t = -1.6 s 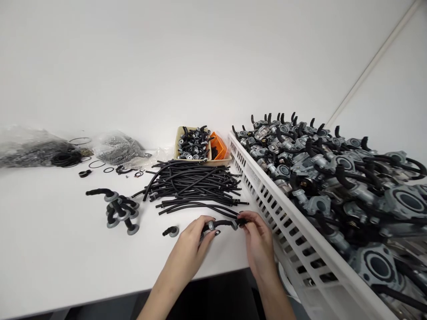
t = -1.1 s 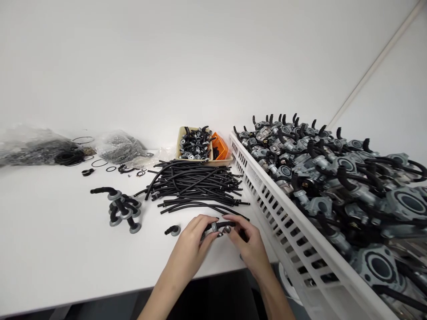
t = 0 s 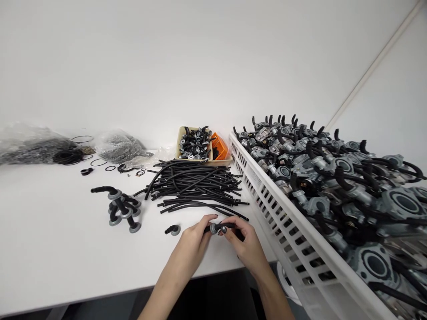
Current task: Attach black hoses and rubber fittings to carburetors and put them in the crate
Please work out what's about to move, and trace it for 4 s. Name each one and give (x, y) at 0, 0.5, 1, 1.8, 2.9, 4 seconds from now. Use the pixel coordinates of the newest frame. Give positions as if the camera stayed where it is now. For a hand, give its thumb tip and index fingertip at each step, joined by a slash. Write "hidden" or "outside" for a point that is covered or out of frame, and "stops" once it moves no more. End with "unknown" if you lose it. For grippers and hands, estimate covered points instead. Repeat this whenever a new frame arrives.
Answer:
black rubber elbow fitting with grey cap: (240, 236) (239, 235) (240, 235) (243, 249) hidden hidden
black rubber elbow fitting with grey cap: (220, 227) (220, 226) (220, 226) (230, 222) (226, 223) (227, 224)
grey metal carburetor: hidden hidden hidden hidden (43, 204) outside
left hand: (207, 232)/(217, 216) (209, 231)/(217, 216) (217, 234)/(218, 218) (209, 227)/(218, 221) unknown
right hand: (223, 226)/(220, 226) (223, 225)/(220, 225) (224, 225)/(221, 225) (230, 219)/(228, 220) (225, 223)/(226, 221) (226, 226)/(225, 222)

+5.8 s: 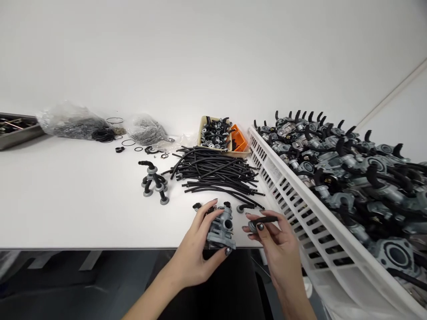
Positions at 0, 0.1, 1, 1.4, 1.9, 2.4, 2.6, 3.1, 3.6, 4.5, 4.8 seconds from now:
black rubber elbow fitting with grey cap: (262, 221) (258, 220) (242, 221) (239, 221) (237, 221) (234, 220) (237, 222) (237, 216) (238, 217) (242, 222) (240, 222)
left hand: (219, 245)/(224, 212) (220, 245)/(225, 213) (225, 242)/(227, 214) (225, 242)/(227, 215) (225, 242)/(227, 215) (227, 243)/(217, 203) stops
right hand: (259, 221)/(262, 215) (254, 220)/(253, 210) (235, 219)/(233, 215) (235, 221)/(232, 216) (230, 221)/(233, 216) (229, 226)/(229, 212) (236, 228)/(231, 211) (225, 226)/(232, 218) (224, 225)/(224, 219) (230, 227)/(233, 219) (228, 227)/(230, 214)

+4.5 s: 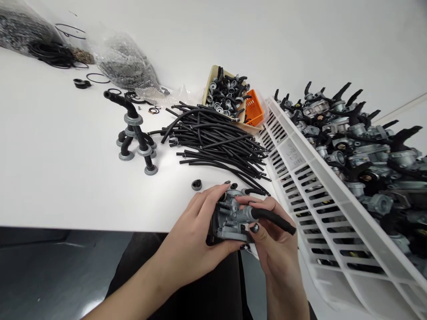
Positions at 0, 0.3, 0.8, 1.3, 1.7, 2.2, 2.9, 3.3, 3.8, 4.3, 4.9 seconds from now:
black rubber elbow fitting with grey cap: (268, 216) (265, 215) (262, 212) (263, 209) (265, 209) (268, 216) (267, 218) (260, 217) (262, 211) (267, 211) (268, 219)
right hand: (249, 221)/(254, 210) (244, 219)/(249, 202) (239, 211)/(241, 207) (251, 220)/(246, 207) (256, 223)/(252, 214) (242, 222)/(247, 203) (240, 220)/(243, 209) (258, 223)/(254, 213) (246, 225)/(252, 208) (237, 217)/(242, 208) (259, 223)/(255, 211)

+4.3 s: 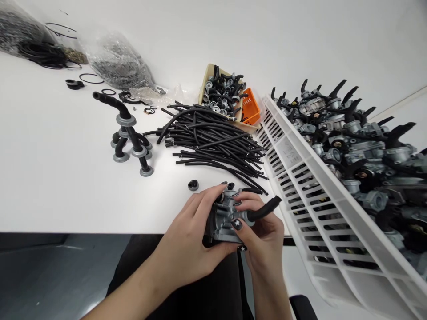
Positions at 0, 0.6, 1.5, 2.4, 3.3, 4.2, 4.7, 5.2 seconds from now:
black rubber elbow fitting with grey cap: (262, 211) (263, 219) (255, 216) (257, 212) (262, 219) (262, 217) (259, 215) (239, 202)
grey metal carburetor: (227, 220) (227, 220) (226, 219) (227, 220) (226, 219) (227, 219) (228, 218) (224, 229)
left hand: (230, 234)/(226, 186) (232, 236)/(227, 187) (230, 233)/(227, 188) (232, 234)/(227, 188) (230, 233)/(228, 188) (233, 234)/(228, 187) (225, 233)/(224, 186) (237, 227)/(217, 186)
right hand: (232, 217)/(237, 209) (254, 223)/(250, 211) (234, 217)/(238, 202) (251, 224)/(244, 210) (235, 217)/(240, 197) (243, 218)/(239, 207) (254, 224)/(253, 201) (295, 268)/(278, 249)

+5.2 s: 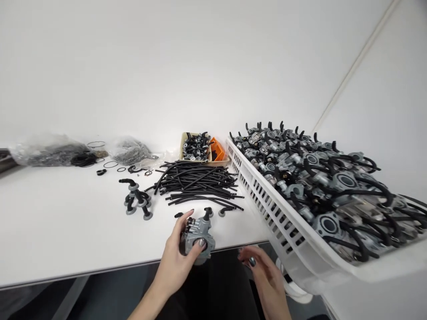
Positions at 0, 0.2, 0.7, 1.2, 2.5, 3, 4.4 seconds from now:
black rubber elbow fitting with grey cap: (206, 219) (208, 217) (250, 288) (205, 305) (129, 280) (140, 288) outside
grey metal carburetor: (198, 239) (208, 257) outside outside outside outside outside
left hand: (202, 233)/(193, 212) (204, 242)/(200, 224) outside/(232, 281) outside outside/(136, 307) outside/(140, 318) outside
right hand: (253, 257)/(245, 249) (253, 268)/(244, 260) (254, 302)/(237, 276) (205, 317)/(194, 298) outside/(263, 303) outside outside

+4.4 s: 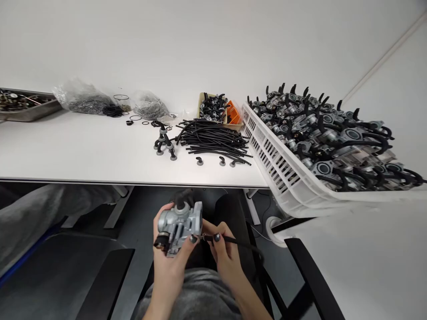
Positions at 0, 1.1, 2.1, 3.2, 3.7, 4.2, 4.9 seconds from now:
black rubber elbow fitting with grey cap: (181, 201) (177, 192) (175, 190) (172, 191) (171, 192) (170, 192) (174, 196)
long black rubber hose: (244, 244) (243, 238) (243, 238) (241, 237) (240, 239) (243, 245) (242, 234)
left hand: (196, 226)/(176, 206) (190, 222)/(176, 207) (185, 222)/(174, 208) (184, 226)/(170, 209) (183, 223)/(167, 206) (182, 224)/(168, 204) (186, 228)/(167, 206)
right hand: (215, 233)/(209, 244) (217, 228)/(210, 237) (218, 227)/(206, 230) (215, 227)/(201, 223) (210, 225)/(196, 216) (208, 231)/(196, 216) (206, 223)/(192, 215)

